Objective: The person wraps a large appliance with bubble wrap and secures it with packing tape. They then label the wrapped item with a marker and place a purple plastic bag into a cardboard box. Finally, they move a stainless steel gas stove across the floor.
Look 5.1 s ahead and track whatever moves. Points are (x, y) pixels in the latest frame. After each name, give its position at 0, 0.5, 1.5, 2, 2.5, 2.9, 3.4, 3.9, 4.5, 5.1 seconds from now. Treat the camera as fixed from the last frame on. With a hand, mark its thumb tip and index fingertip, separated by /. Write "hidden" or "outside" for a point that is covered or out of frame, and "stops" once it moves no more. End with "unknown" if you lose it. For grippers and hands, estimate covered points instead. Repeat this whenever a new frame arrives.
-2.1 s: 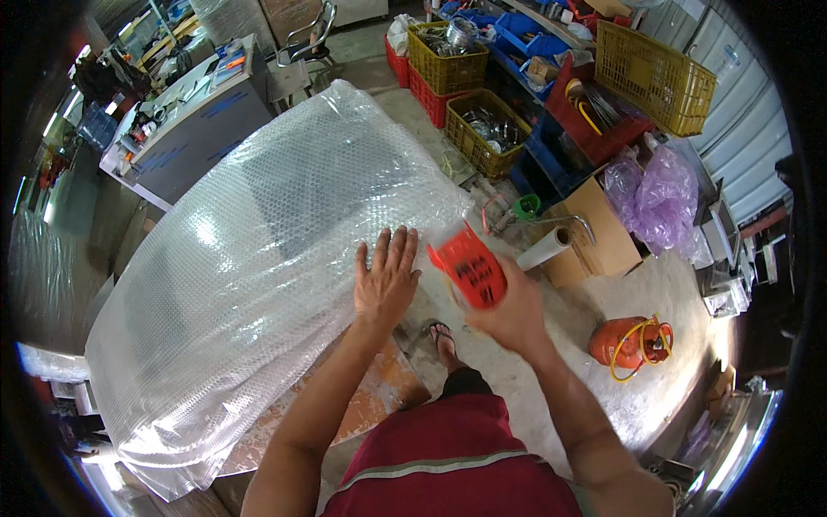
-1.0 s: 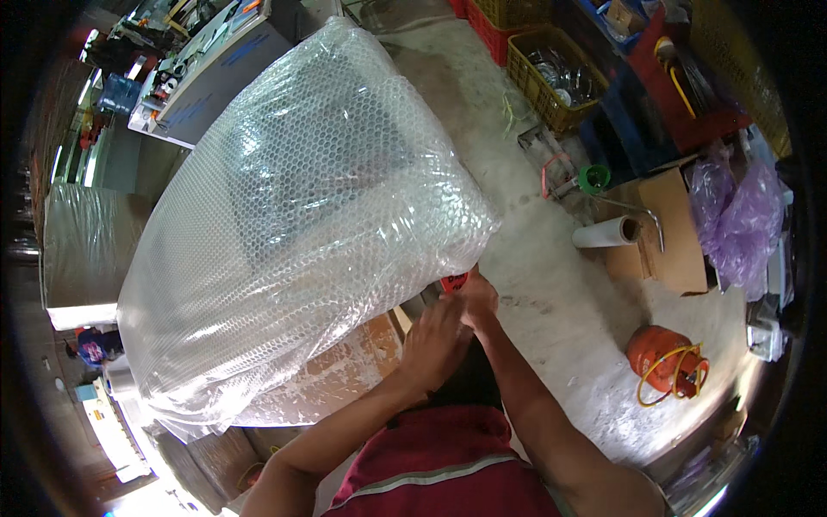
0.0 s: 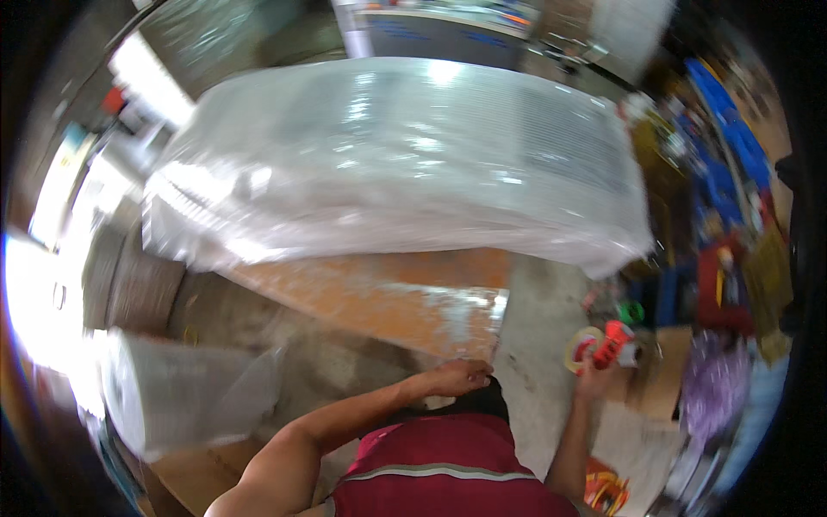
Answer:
red packing tape dispenser: (598, 348) (408, 307) (381, 297) stops
bubble wrap sheet: (401, 168) (401, 168) (213, 160) (200, 156) (212, 166) (237, 169) (249, 161) (252, 158) (228, 163) (210, 146)
left hand: (483, 380)/(485, 371) (263, 380)/(267, 378) (141, 213)/(146, 213) (177, 223)/(186, 222) (222, 222)/(232, 217) (176, 249)/(186, 253) (198, 196)/(210, 193) (197, 193)/(205, 194) (191, 195)/(205, 194) (169, 206)/(169, 199)
right hand: (589, 351)/(614, 347) (421, 317)/(420, 290) (209, 231)/(209, 220) (158, 227)/(168, 217) (136, 221)/(143, 222) (190, 244)/(192, 249) (215, 241)/(222, 244) (236, 222)/(251, 222) (167, 227)/(169, 228) (167, 206)/(179, 215)

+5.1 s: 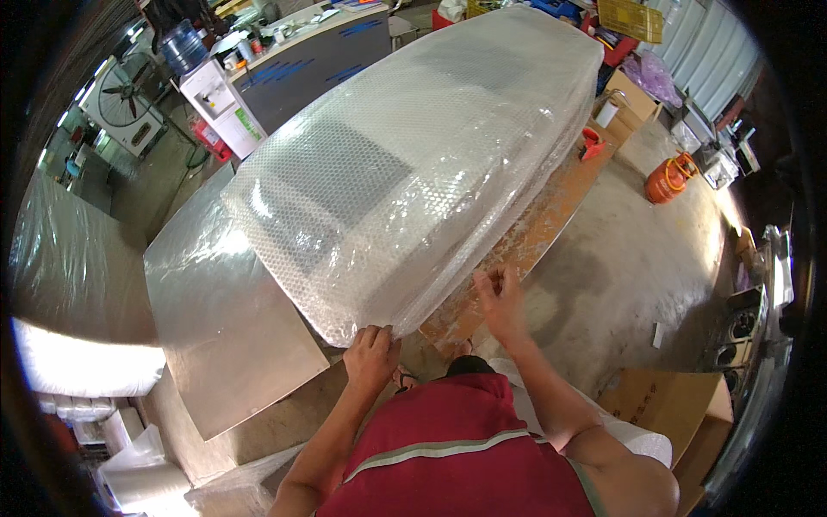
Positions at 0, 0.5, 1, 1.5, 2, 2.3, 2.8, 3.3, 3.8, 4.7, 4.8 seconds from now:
bubble wrap sheet: (413, 168) (411, 174) (411, 194) (413, 185) (417, 179) (410, 182) (408, 165) (426, 148) (425, 140) (454, 122) (452, 123)
left hand: (394, 341)/(389, 330) (365, 348)/(358, 345) (375, 341)/(380, 345) (402, 311)/(401, 310) (424, 293)/(414, 285) (407, 362)/(398, 335) (381, 320)/(358, 282) (383, 308)/(382, 305) (384, 317)/(376, 312) (370, 326)/(347, 309) (375, 319)/(351, 304)
right hand: (472, 276)/(478, 274) (409, 287)/(418, 303) (473, 339)/(485, 346) (470, 339)/(479, 346) (459, 341)/(470, 348) (438, 328)/(452, 337) (395, 309)/(414, 316) (391, 317)/(409, 311) (476, 212)/(479, 205) (590, 148)/(587, 145) (591, 145)/(590, 145)

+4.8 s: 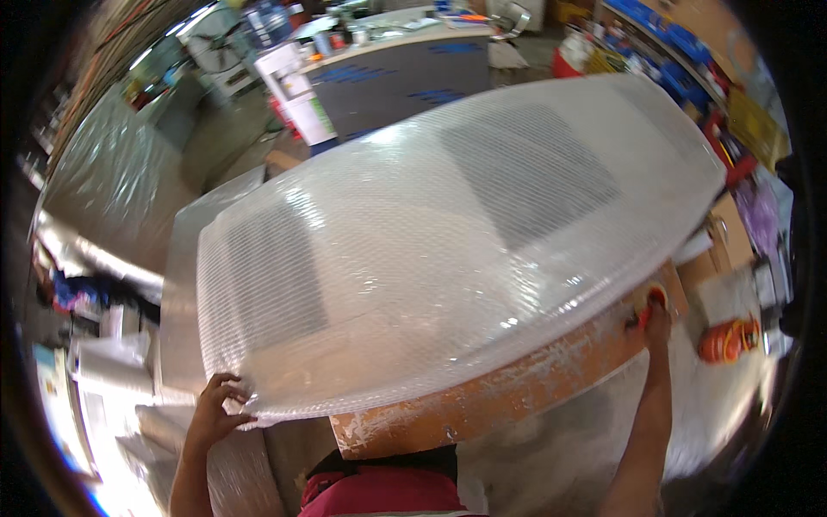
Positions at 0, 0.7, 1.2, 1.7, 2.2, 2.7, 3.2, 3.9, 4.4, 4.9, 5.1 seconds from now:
red packing tape dispenser: (650, 306) (614, 415) (178, 277) (189, 282) (189, 278) (196, 286) (198, 285) (201, 265) (172, 285) (199, 427) (195, 427)
bubble wrap sheet: (446, 252) (352, 290) (354, 271) (279, 259) (279, 259) (279, 259) (279, 259) (303, 294) (318, 300) (332, 313) (331, 315)
left hand: (254, 423)/(242, 401) (267, 417)/(260, 397) (273, 412)/(270, 394) (134, 312)/(140, 282) (154, 250)/(160, 243) (223, 160)/(225, 168) (269, 208)/(270, 213) (251, 434)/(244, 415) (267, 416)/(260, 404) (272, 416)/(266, 400) (270, 413)/(264, 397)
right hand: (653, 306)/(653, 302) (635, 444)/(646, 412) (183, 300)/(194, 254) (198, 305)/(198, 267) (195, 295)/(197, 263) (198, 307)/(206, 273) (202, 305)/(207, 272) (196, 274)/(220, 250) (167, 296)/(189, 271) (207, 447)/(221, 421) (200, 445)/(216, 421)

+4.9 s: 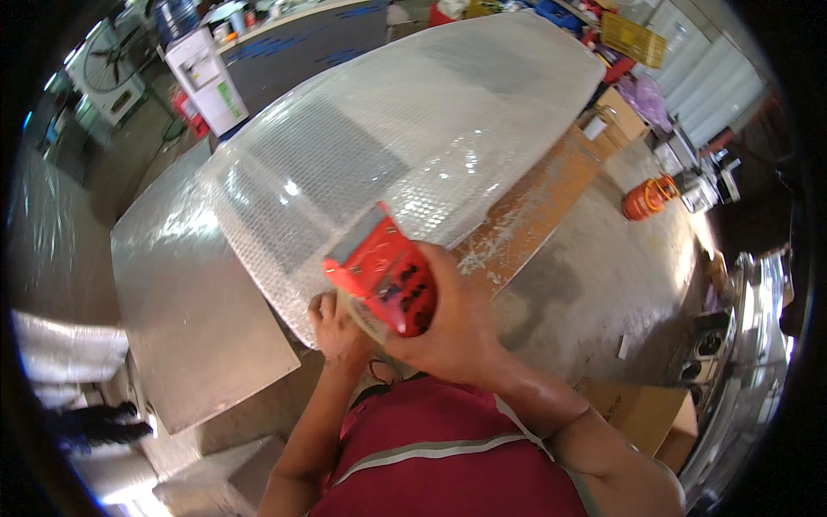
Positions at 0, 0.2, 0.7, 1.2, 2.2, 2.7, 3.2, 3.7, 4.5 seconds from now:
red packing tape dispenser: (381, 275) (374, 278) (420, 335) (421, 363) (446, 338) (490, 323) (600, 256) (609, 181) (572, 96)
bubble wrap sheet: (413, 155) (418, 152) (395, 165) (379, 186) (380, 182) (387, 137) stops
left hand: (372, 310)/(360, 292) (371, 305)/(358, 287) (356, 295)/(345, 297) (354, 300)/(310, 277) (404, 321)/(390, 303) (401, 318)/(379, 309) (590, 244)/(577, 250) (582, 114)/(586, 112) (406, 42)/(392, 46)
right hand: (382, 325)/(408, 243) (372, 330)/(400, 249) (423, 372)/(436, 309) (423, 388)/(440, 339) (430, 342)/(444, 329) (491, 346)/(495, 310) (603, 280)/(601, 236) (608, 201)/(614, 169) (574, 113)/(573, 82)

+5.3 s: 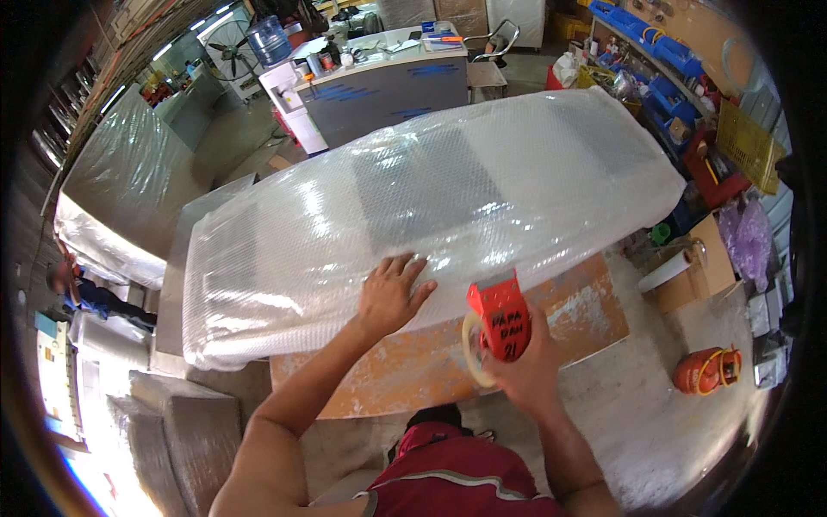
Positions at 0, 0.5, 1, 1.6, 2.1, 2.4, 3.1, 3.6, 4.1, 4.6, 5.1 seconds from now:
red packing tape dispenser: (498, 326) (508, 327) (496, 332) (483, 368) (475, 341) (534, 354) (634, 347) (654, 286) (634, 224) (642, 249) (650, 241)
bubble wrap sheet: (420, 220) (421, 210) (424, 208) (426, 212) (434, 228) (456, 217) (456, 217) (456, 217) (456, 217) (456, 217) (486, 198)
left hand: (432, 284)/(423, 261) (448, 298)/(436, 281) (447, 290)/(431, 288) (439, 262)/(422, 268) (444, 321)/(471, 302) (440, 316)/(467, 304) (628, 334)/(624, 334) (571, 112)/(569, 117) (497, 88)/(490, 95) (525, 96)/(511, 96) (602, 235)/(595, 225)
right hand: (486, 349)/(519, 303) (494, 349)/(529, 308) (483, 362)/(522, 314) (474, 394)/(508, 354) (476, 363)/(492, 328) (527, 366)/(542, 341) (621, 369)/(646, 322) (642, 311)/(665, 267) (630, 249)/(646, 206) (638, 271)/(652, 232) (647, 265)/(660, 225)

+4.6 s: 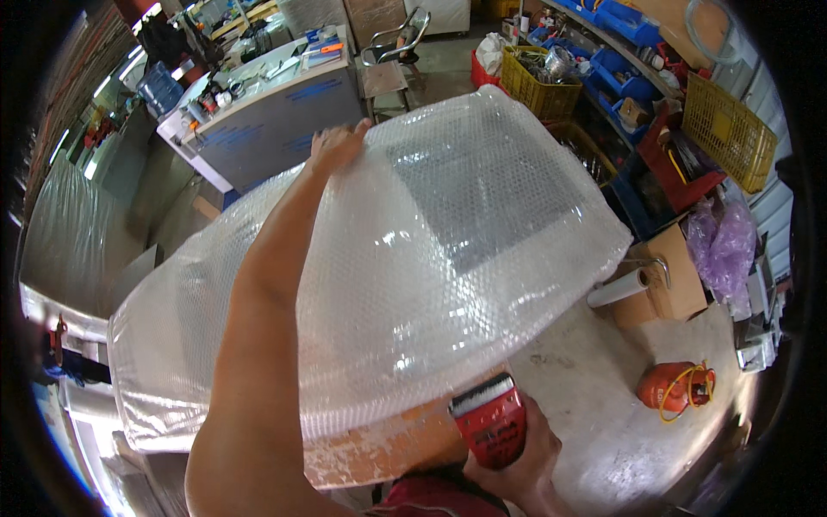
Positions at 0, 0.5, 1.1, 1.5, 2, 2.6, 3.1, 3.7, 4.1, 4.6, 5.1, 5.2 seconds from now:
red packing tape dispenser: (490, 420) (497, 422) (487, 442) (478, 412) (495, 409) (462, 472) outside (207, 504) (135, 423) (141, 413) (138, 432) (148, 447)
bubble wrap sheet: (381, 271) (342, 313) (347, 305) (347, 290) (345, 285) (200, 343) stops
left hand: (366, 132)/(353, 134) (439, 377)/(428, 363) (424, 341)/(408, 344) (409, 337)/(401, 328) (430, 383)/(460, 361) (429, 453)/(425, 437) outside (95, 328)/(100, 322) (136, 253)/(142, 253) (165, 265)/(169, 262) (132, 306)/(137, 301) (141, 384)/(144, 378)
right hand: (475, 450)/(516, 392) (490, 448)/(526, 398) (481, 465)/(509, 426) (472, 437)/(501, 398) (486, 412)/(497, 392) (448, 492)/(479, 461) outside (211, 511)/(204, 496) (136, 443)/(138, 415) (144, 432)/(142, 403) (144, 450)/(138, 425) (153, 464)/(151, 442)

